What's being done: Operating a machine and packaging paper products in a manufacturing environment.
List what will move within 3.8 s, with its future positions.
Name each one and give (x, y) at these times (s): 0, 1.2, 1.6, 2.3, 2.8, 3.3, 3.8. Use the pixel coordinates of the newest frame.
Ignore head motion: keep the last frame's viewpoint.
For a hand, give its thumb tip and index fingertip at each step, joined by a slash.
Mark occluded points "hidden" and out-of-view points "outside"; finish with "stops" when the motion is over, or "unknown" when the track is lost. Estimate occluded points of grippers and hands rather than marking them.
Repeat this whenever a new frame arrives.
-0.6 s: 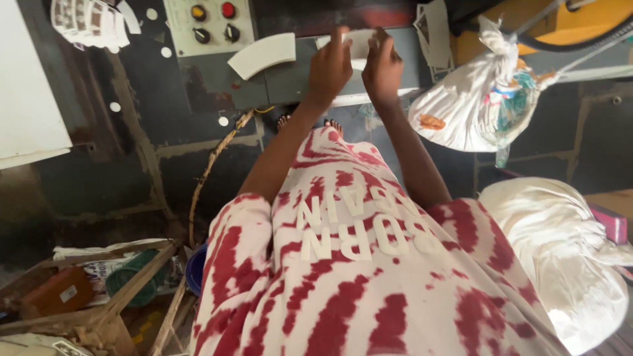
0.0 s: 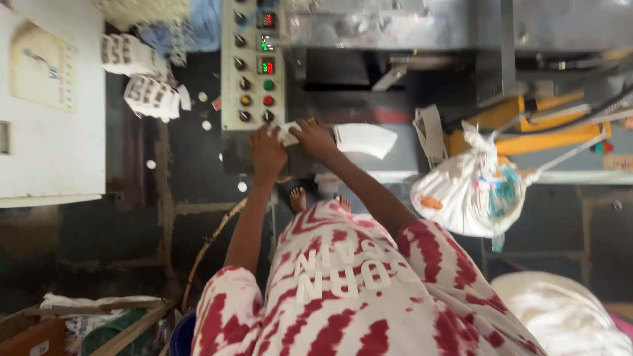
small bunch of white paper cup blanks: (288, 133) (319, 168) (349, 141) hidden hidden hidden hidden
left hand: (282, 142)/(277, 127) (308, 175)/(309, 163) (330, 151)/(329, 137) (358, 124)/(340, 113) (351, 159)/(354, 120) (347, 156)/(350, 120) (346, 156)/(347, 127)
right hand: (301, 138)/(292, 129) (333, 172)/(329, 161) (351, 139)/(357, 132) (374, 140)/(383, 134) (377, 164)/(391, 137) (372, 154)/(396, 122) (376, 163)/(392, 132)

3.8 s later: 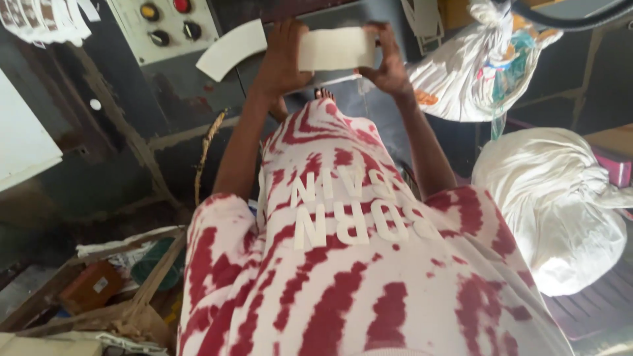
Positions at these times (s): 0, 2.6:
left hand: (311, 73)/(303, 31) outside
right hand: (351, 74)/(367, 26) (366, 58)/(379, 32)

